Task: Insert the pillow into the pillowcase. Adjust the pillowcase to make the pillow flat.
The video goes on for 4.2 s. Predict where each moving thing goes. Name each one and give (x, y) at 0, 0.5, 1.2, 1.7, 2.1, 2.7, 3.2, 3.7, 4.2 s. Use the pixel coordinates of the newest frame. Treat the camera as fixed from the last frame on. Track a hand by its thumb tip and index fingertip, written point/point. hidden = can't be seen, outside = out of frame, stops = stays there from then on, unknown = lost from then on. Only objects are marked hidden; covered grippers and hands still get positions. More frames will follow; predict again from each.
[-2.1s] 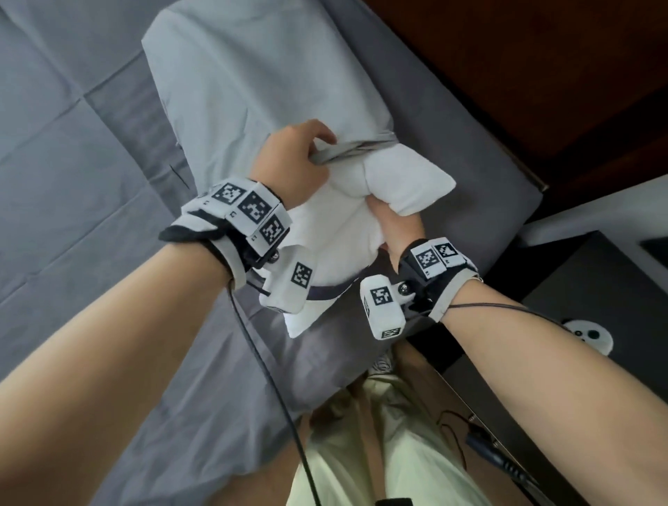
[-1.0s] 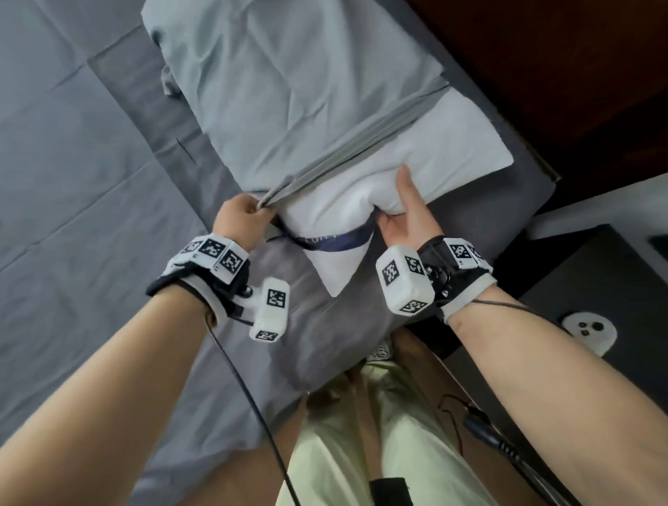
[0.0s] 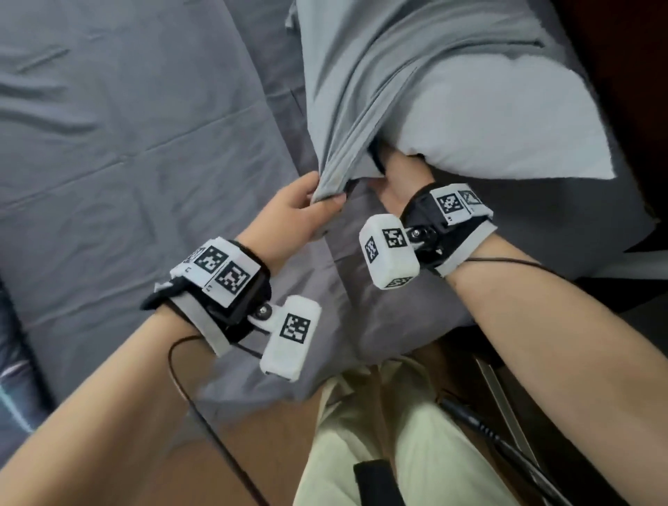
white pillow: (491, 120) (434, 207) (471, 210) (465, 237) (460, 259) (451, 298) (483, 309) hidden hidden
light gray pillowcase: (381, 47) (396, 75) (433, 71) (496, 74) (439, 125) (431, 173) (439, 222) (478, 215) (475, 213)
left hand: (342, 199)/(343, 196) (303, 185)/(295, 207) (477, 178)/(479, 142) (578, 212)/(552, 224) (514, 259)/(533, 254) (386, 278)/(367, 271) (469, 304)/(470, 299) (521, 286)/(551, 273) (451, 286)/(472, 274)
right hand: (369, 143)/(364, 146) (353, 207)/(345, 214) (482, 233)/(468, 230) (496, 202)/(489, 194) (521, 219)/(513, 181) (522, 257)/(543, 274) (521, 287)/(542, 302) (563, 316)/(575, 305) (523, 357)/(513, 376)

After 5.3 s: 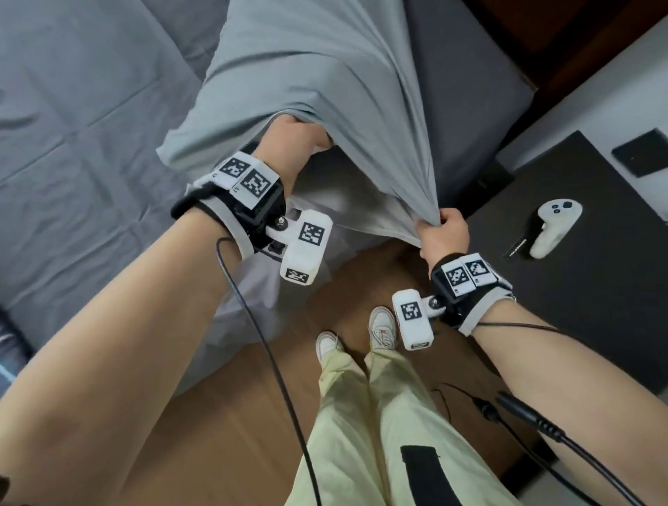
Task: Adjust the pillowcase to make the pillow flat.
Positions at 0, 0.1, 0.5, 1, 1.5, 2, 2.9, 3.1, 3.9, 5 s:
light gray pillowcase: (324, 83) (321, 90) (314, 137) (313, 149) (294, 150) (299, 159) (303, 145) stops
left hand: (333, 140)/(335, 132) (337, 153)/(341, 142) (302, 235)/(307, 231) (237, 227)/(218, 207) (168, 226)/(155, 239) (237, 303)/(236, 311) (256, 236)/(222, 228) (250, 253)/(216, 246) (223, 253)/(204, 238) (268, 215)/(243, 208)
right hand: (414, 217)/(422, 215) (417, 221)/(415, 221) (410, 240)/(399, 259) (402, 237)/(435, 216) (423, 244)/(415, 236) (389, 274)/(385, 275) (373, 260)/(383, 252) (386, 268)/(389, 264) (402, 197)/(426, 192) (381, 179)/(401, 179)

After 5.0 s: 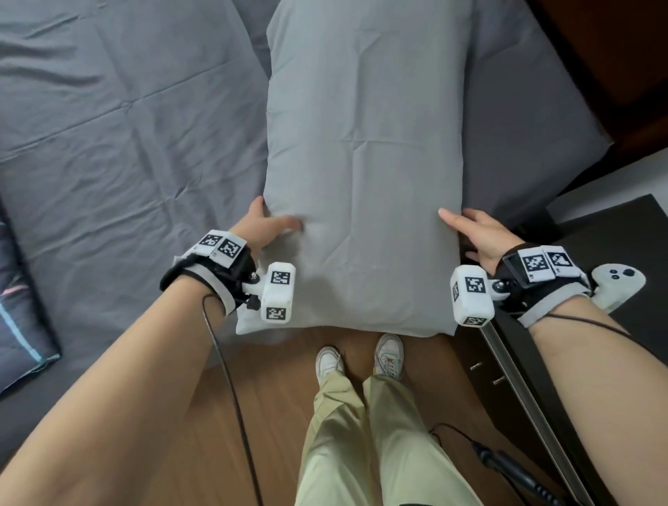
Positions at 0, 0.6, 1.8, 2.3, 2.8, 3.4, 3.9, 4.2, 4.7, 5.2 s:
light gray pillowcase: (363, 157) (381, 123) (360, 32) (389, 67) (384, 99) (383, 81) (377, 68) (376, 50) outside (467, 36)
left hand: (308, 220)/(282, 207) (334, 169)/(325, 146) (333, 135)/(325, 140) (351, 190)/(344, 189) (327, 237)/(308, 238) (331, 154)/(297, 183) (349, 118)/(330, 141) (356, 94)/(346, 97) (475, 65)/(462, 63) (463, 120)/(441, 134)
right hand: (435, 206)/(451, 210) (423, 198)/(429, 183) (430, 117)/(434, 133) (477, 150)/(475, 153) (501, 185)/(516, 168) (469, 121)/(472, 156) (428, 90)/(433, 121) (440, 98)/(442, 98) (548, 58)/(559, 48) (560, 100)/(603, 115)

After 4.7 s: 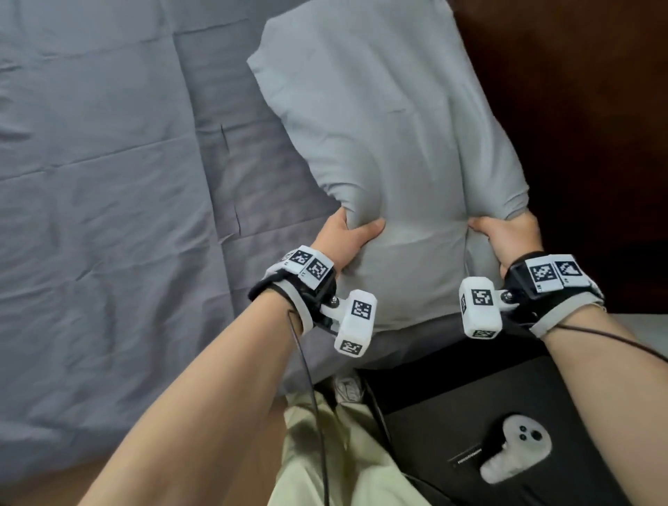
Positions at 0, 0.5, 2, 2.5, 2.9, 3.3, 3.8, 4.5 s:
light gray pillowcase: (402, 151) (394, 178) (394, 198) (392, 189) (395, 189) (389, 187) (388, 179) (413, 176)
left hand: (386, 222)/(377, 212) (374, 267)/(362, 264) (321, 278)/(352, 312) (346, 281)/(343, 287) (355, 249)/(354, 257) (362, 248)/(350, 250) (358, 220)/(347, 228) (384, 212)/(345, 217)
right hand: (467, 219)/(482, 206) (478, 258)/(525, 271) (491, 248)/(476, 262) (496, 260)/(485, 273) (516, 229)/(495, 239) (511, 255)/(503, 263) (454, 245)/(462, 253) (516, 240)/(515, 268)

